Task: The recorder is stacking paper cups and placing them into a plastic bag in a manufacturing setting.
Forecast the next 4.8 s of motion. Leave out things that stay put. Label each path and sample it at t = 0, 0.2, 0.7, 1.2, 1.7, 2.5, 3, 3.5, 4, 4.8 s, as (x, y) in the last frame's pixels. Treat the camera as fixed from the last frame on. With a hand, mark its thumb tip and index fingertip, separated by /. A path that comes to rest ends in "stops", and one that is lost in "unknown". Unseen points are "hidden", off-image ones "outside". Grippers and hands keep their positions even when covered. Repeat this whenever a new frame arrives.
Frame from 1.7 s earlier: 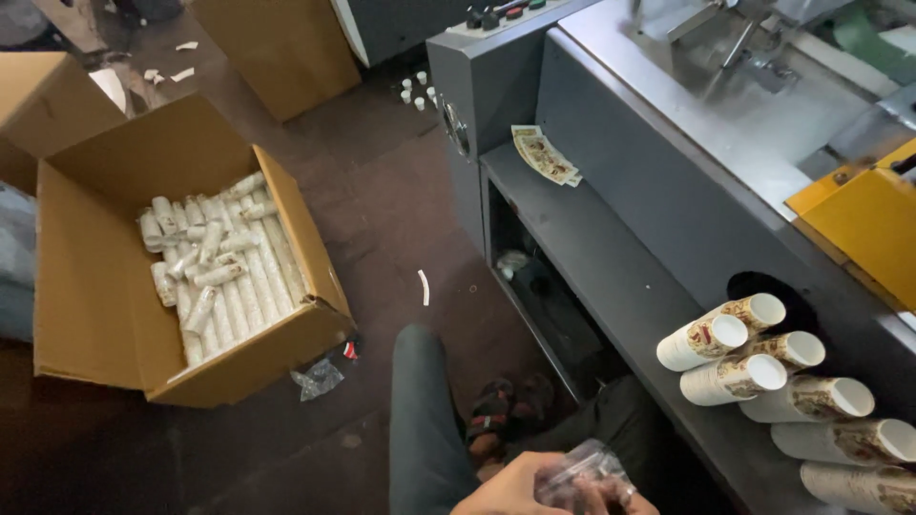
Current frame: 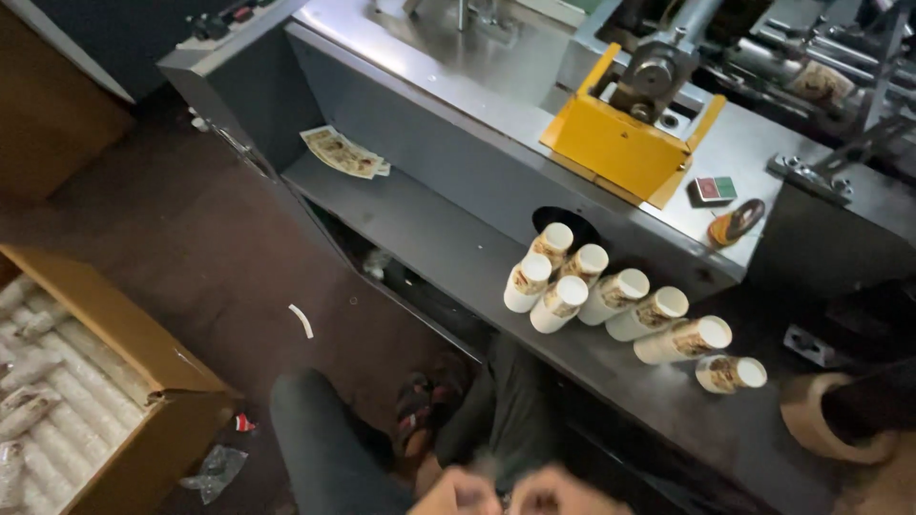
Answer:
stack of printed paper cups: (558, 305) (558, 305) (517, 399) (471, 502) (440, 501) outside stops
clear plastic bag: hidden (522, 413) (519, 408) (468, 488) (434, 490) outside stops
clear plastic bag: hidden hidden hidden hidden hidden (480, 427) (484, 448) (483, 453) (472, 459) outside

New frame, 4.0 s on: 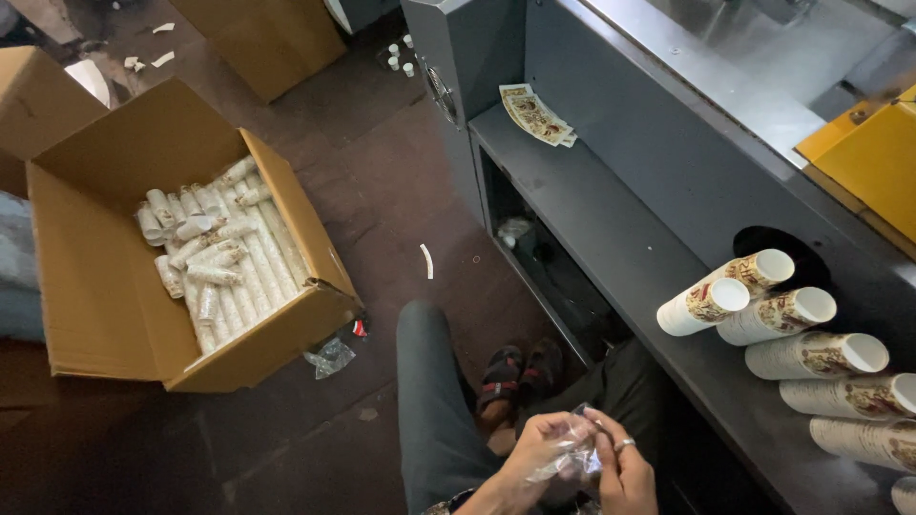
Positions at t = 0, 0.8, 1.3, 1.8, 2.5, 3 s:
stack of printed paper cups: (866, 441) (866, 441) (860, 462) (623, 484) (573, 472) (345, 311)
clear plastic bag: (572, 455) outside outside (634, 492) (576, 472) (343, 313)
left hand: (587, 427)/(595, 436) outside (886, 457)/(906, 473) (684, 443)/(692, 463) (578, 447)/(591, 452) (338, 352)/(366, 332)
right hand: (602, 434)/(591, 416) outside outside (719, 469)/(720, 470) (641, 430)/(618, 419) (606, 443)/(609, 422)

